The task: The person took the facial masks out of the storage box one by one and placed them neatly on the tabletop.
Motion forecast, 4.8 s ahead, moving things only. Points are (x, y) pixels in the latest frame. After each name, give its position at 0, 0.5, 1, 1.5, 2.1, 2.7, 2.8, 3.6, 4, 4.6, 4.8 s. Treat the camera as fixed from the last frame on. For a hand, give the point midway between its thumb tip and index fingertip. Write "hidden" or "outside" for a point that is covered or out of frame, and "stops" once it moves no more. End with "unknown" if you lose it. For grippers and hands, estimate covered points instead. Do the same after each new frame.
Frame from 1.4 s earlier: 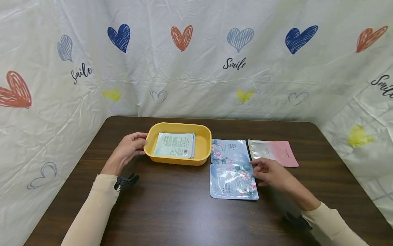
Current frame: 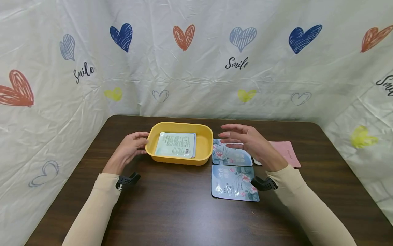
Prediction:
pale green facial mask packet: (176, 145) (176, 145) (176, 145) (176, 145) (176, 145) (172, 145) (172, 144) (171, 142) (171, 141) (183, 138) (186, 138)
right hand: (229, 131) (214, 127) (205, 124) (197, 125) (188, 130) (190, 131) (191, 131) (184, 138) (184, 138) (198, 134) (202, 134)

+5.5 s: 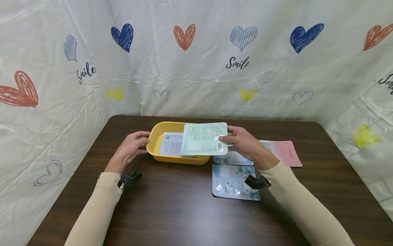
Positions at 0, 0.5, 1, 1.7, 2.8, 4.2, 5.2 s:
pale green facial mask packet: (205, 139) (219, 143) (233, 146) (252, 154) (285, 176) (277, 186) (277, 186)
right hand: (222, 134) (236, 138) (253, 141) (273, 150) (306, 172) (297, 155) (247, 136)

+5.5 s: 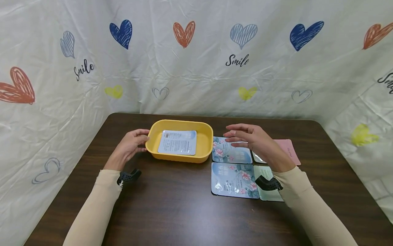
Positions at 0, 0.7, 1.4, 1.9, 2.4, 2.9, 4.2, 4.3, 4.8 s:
right hand: (234, 130) (213, 123) (201, 121) (194, 124) (191, 128) (189, 132) (190, 140) (190, 140) (185, 139)

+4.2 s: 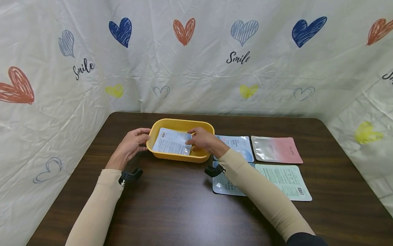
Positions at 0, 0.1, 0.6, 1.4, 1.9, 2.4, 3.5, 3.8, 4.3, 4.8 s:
light blue facial mask packet with barcode: (173, 141) (172, 142) (171, 140) (181, 133) (195, 139) (211, 145) (239, 171) (241, 183) (242, 209) hidden
right hand: (191, 139) (191, 139) (186, 138) (198, 131) (214, 135) (232, 140) (261, 168) (264, 179) (265, 202) unknown

